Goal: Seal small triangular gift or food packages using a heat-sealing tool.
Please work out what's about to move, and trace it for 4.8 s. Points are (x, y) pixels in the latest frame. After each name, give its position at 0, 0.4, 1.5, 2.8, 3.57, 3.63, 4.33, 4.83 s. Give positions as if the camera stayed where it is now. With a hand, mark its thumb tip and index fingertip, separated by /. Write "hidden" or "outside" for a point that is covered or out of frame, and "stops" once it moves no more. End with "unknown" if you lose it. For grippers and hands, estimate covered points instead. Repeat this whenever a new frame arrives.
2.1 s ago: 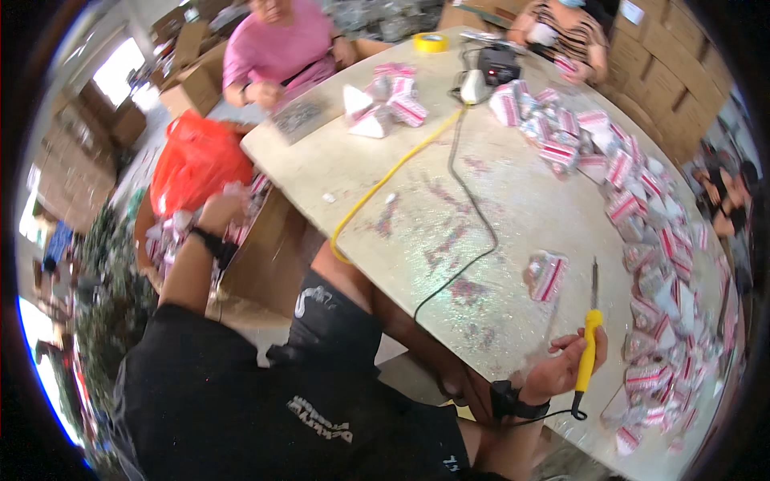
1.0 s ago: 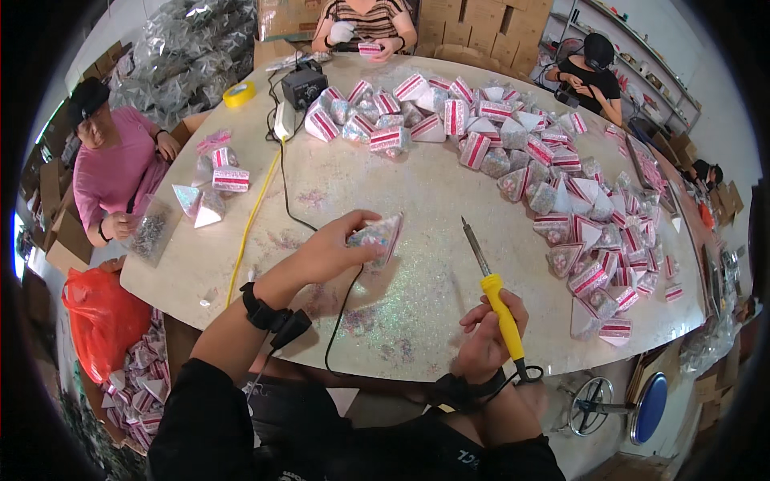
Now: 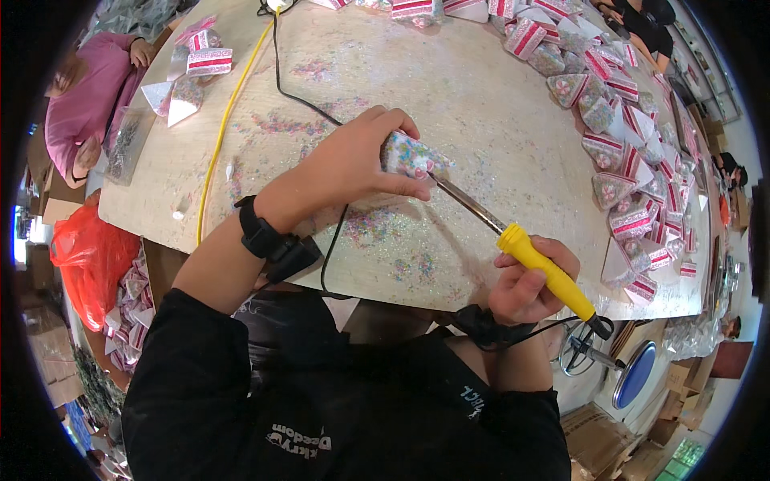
yellow soldering iron: (521, 245) (519, 242) (521, 238) (516, 236) (544, 196) (539, 189) (488, 235) (447, 253)
triangular glitter packet: (411, 158) (413, 158) (416, 160) (411, 158) (410, 154) (408, 151) (101, 270) hidden
right hand: (533, 277)/(545, 241) (532, 274)/(542, 238) (526, 262)/(543, 234) (526, 262)/(539, 231) (532, 229)/(551, 201) (527, 224)/(542, 193) (504, 238)/(503, 225) (446, 272)/(458, 250)

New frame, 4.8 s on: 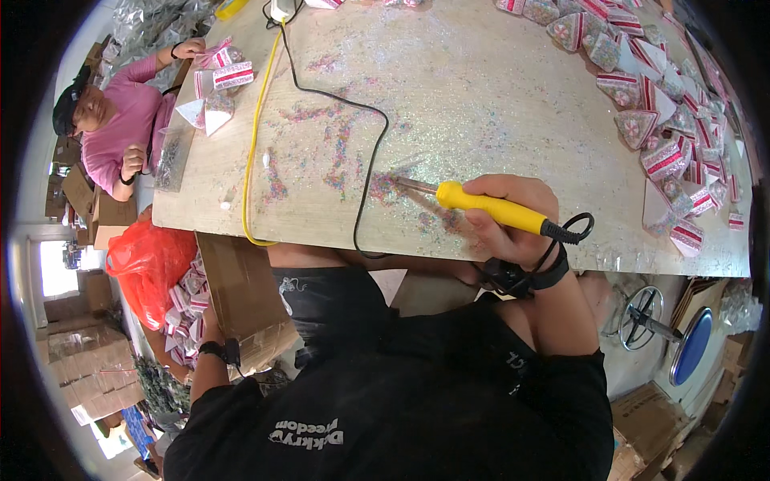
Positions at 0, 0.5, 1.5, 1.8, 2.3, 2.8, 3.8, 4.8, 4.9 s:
yellow soldering iron: (460, 196) (470, 178) (566, 123) (561, 119) (577, 139) (538, 178) (519, 188) stops
triangular glitter packet: hidden hidden outside outside (359, 33) (376, 91) (392, 98) stops
left hand: (205, 296)/(214, 300) (196, 276)/(188, 281) (400, 7)/outside (411, 5)/outside (342, 40)/(396, 29) (379, 66)/(408, 66) (389, 74)/(413, 79) (402, 82)/(409, 80) (406, 86)/(413, 82)
right hand: (461, 215)/(470, 192) (475, 178)/(478, 168) (533, 155)/(564, 121) (519, 156)/(558, 121) (569, 168)/(577, 152) (547, 202)/(555, 166) (516, 219)/(542, 184) stops

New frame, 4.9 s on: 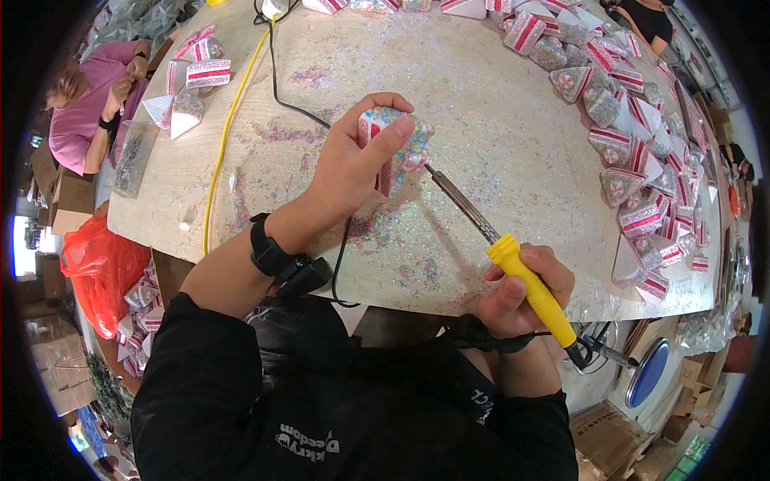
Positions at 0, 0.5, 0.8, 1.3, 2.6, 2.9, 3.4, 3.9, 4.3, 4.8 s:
yellow soldering iron: (509, 259) (521, 257) (510, 262) (503, 258) (467, 203) (462, 184) (527, 197) (512, 195) (510, 241) (532, 274)
triangular glitter packet: (374, 5) (374, 5) (374, 5) (374, 5) (374, 5) (374, 5) (374, 5) outside (366, 21) (368, 145)
left hand: (401, 123)/(406, 116) (383, 105)/(405, 113) (381, 100)/(403, 117) (380, 103)/(412, 116) (117, 306)/(95, 308) (99, 289)/(79, 300) (240, 62)/(243, 25) (352, 11)/outside (338, 23)/(348, 14) (374, 131)/(385, 112)
right hand: (510, 291)/(531, 250) (517, 292)/(544, 256) (505, 300)/(526, 263) (495, 290)/(515, 259) (442, 258)/(445, 218) (448, 233)/(451, 211) (478, 230)/(499, 212) (468, 237)/(489, 216) (484, 271)/(495, 242) (533, 291)/(545, 254)

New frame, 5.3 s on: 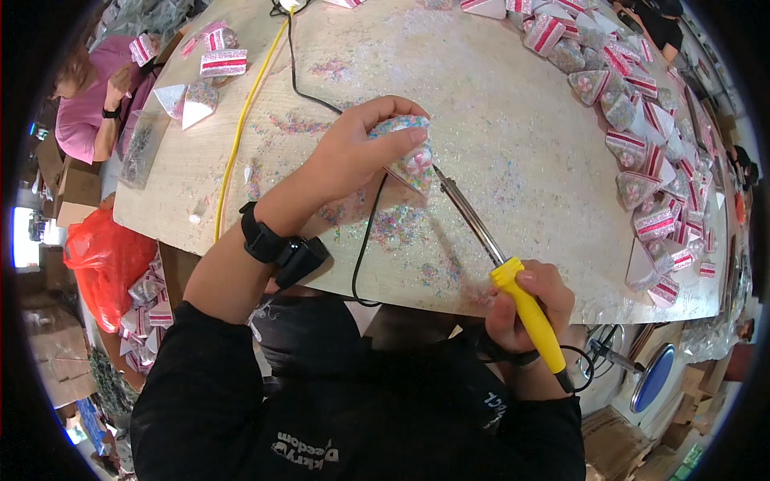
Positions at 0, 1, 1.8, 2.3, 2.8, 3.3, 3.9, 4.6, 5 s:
left hand: (420, 135)/(423, 124) (421, 137)/(420, 123) (414, 142)/(420, 123) (416, 147)/(424, 125) (415, 146)/(424, 125) (414, 136)/(422, 121) (391, 104)/(410, 107) (399, 117)/(414, 102) (407, 130)/(417, 110)
right hand: (489, 299)/(521, 276) (480, 291)/(512, 275) (487, 295)/(505, 277) (488, 302)/(499, 284) (484, 298)/(509, 285) (477, 305)/(509, 287) (491, 293)/(525, 277) (494, 306)/(520, 288) (474, 302)/(505, 281)

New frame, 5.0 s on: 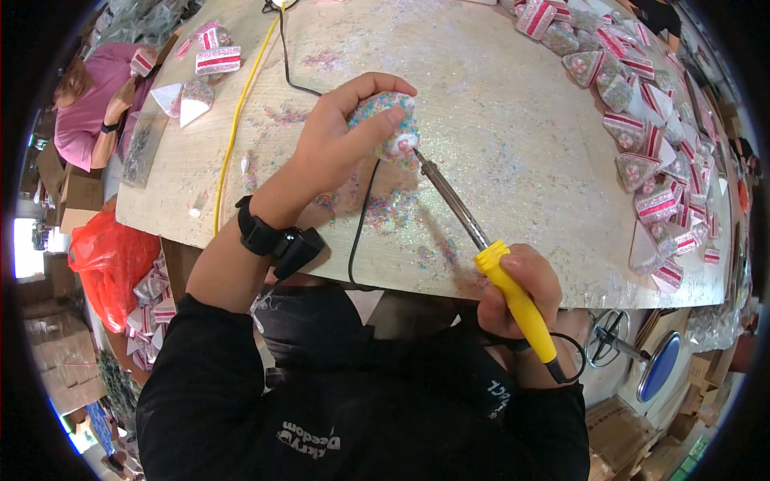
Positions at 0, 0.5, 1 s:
yellow soldering iron: (496, 263) (523, 264) (513, 220)
left hand: (397, 116)/(408, 97) (388, 104)/(408, 97) (390, 119)/(397, 98)
right hand: (471, 285)/(499, 262) (491, 287)/(526, 265) (496, 234)/(510, 220)

